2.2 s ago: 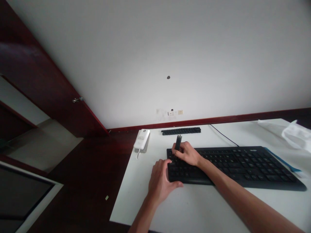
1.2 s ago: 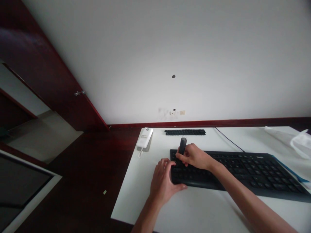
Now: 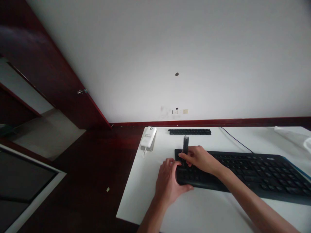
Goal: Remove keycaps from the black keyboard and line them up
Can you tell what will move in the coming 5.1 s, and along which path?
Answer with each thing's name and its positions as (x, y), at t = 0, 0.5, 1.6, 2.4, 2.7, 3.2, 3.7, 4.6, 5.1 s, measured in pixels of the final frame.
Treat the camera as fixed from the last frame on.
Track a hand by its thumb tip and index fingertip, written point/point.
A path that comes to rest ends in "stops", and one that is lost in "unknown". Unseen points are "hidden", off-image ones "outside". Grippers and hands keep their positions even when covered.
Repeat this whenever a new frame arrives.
black keycap puller: (185, 148) (191, 157) (194, 152) (195, 159) (194, 174) (197, 158) (178, 148) (197, 158) (186, 153)
right hand: (179, 154)/(186, 161) (184, 162)/(183, 165) (185, 156)/(191, 166) (184, 163)/(183, 164) (183, 172)/(180, 169) (186, 162)/(184, 162) (177, 159)/(182, 165) (188, 164)/(186, 165) (182, 162)/(181, 165)

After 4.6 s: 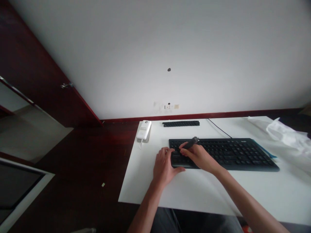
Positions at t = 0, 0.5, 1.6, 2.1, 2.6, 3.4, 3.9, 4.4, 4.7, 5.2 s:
black keycap puller: (190, 144) (180, 141) (191, 146) (206, 124) stops
wide black keycap: hidden hidden hidden (173, 153) (167, 143) (165, 133) (163, 132) (166, 129) stops
left hand: (184, 171)/(175, 151) (185, 170)/(176, 151) (182, 164)/(176, 150) (172, 155)/(174, 150) (165, 145)/(166, 143) (165, 137)/(162, 132) (162, 134)/(159, 132) (166, 131)/(163, 130) stops
right hand: (182, 149)/(180, 151) (177, 148)/(176, 151) (183, 150)/(179, 149) (198, 124)/(195, 125) stops

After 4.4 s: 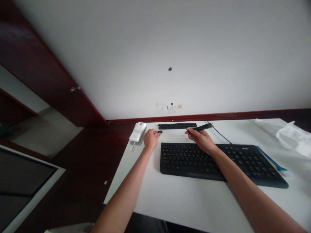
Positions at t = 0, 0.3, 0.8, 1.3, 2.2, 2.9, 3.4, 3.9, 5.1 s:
black keycap puller: (200, 128) (200, 128) (199, 128) (200, 129) (198, 132) (193, 134) (190, 134) (191, 135) (191, 136)
left hand: (160, 133)/(157, 133) (160, 132)/(158, 132) (160, 132)/(158, 132) (159, 130)/(155, 133) (164, 130)/(160, 140) (167, 131)/(162, 139) (168, 133)/(163, 141) (169, 135)/(165, 142) (171, 139)/(169, 148)
right hand: (190, 129)/(188, 130) (189, 129)/(188, 130) (189, 129)/(187, 130) (189, 129)/(188, 131) (190, 130)/(186, 139) (184, 133)/(183, 142) (182, 135)/(183, 144) (181, 136)/(183, 145) (182, 136)/(181, 139)

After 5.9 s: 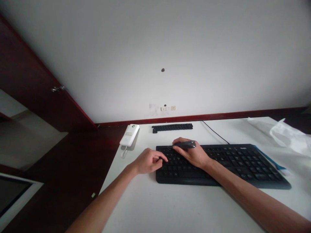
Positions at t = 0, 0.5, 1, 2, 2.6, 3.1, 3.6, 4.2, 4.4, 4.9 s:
black keycap puller: (185, 145) (185, 145) (182, 147) (181, 145) (180, 148) (174, 149) (170, 151) (179, 151) (179, 148) (183, 140)
left hand: (161, 162)/(167, 163) (161, 162)/(167, 163) (164, 163)/(167, 163) (159, 164)/(167, 162) (160, 164)/(167, 163) (161, 161)/(163, 160) (167, 167)/(163, 165) stops
right hand: (174, 147)/(173, 145) (174, 147)/(175, 152) (172, 150)/(173, 154) (171, 149)/(172, 154) (171, 152)/(169, 156) (166, 154)/(165, 158) (164, 159)/(163, 161) (172, 159)/(168, 160) (173, 154)/(170, 158) (175, 144)/(173, 150)

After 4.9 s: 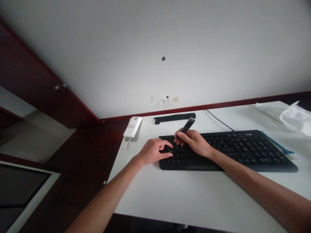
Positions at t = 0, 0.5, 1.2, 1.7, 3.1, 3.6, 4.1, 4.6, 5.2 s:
black keycap puller: (186, 128) (185, 130) (184, 132) (179, 137) (186, 131) (190, 126) stops
left hand: (172, 155)/(171, 148) (176, 158)/(175, 150) (171, 153)/(175, 151) (174, 155)/(173, 149) (176, 155)/(175, 146) (172, 154)/(170, 151) (170, 149)/(169, 149) (176, 154)/(176, 150) (176, 151)/(175, 151)
right hand: (177, 133)/(176, 139) (176, 134)/(176, 140) (175, 138)/(175, 144) (172, 145)/(171, 147) (179, 140)/(176, 143) (180, 131)/(179, 137) stops

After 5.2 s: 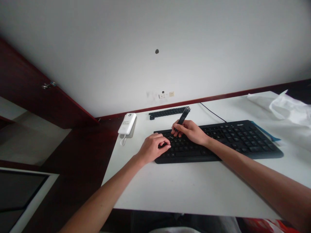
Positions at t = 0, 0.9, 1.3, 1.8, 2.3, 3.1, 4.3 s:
small black keycap: (170, 144) (165, 142) (148, 127) (156, 125) (158, 121) (157, 118) (154, 117)
left hand: (170, 145)/(169, 145) (165, 145)/(166, 142) (149, 129)/(148, 127) (156, 128)/(157, 125) (158, 124)/(158, 122) (158, 121)/(157, 119) (157, 120)/(156, 116)

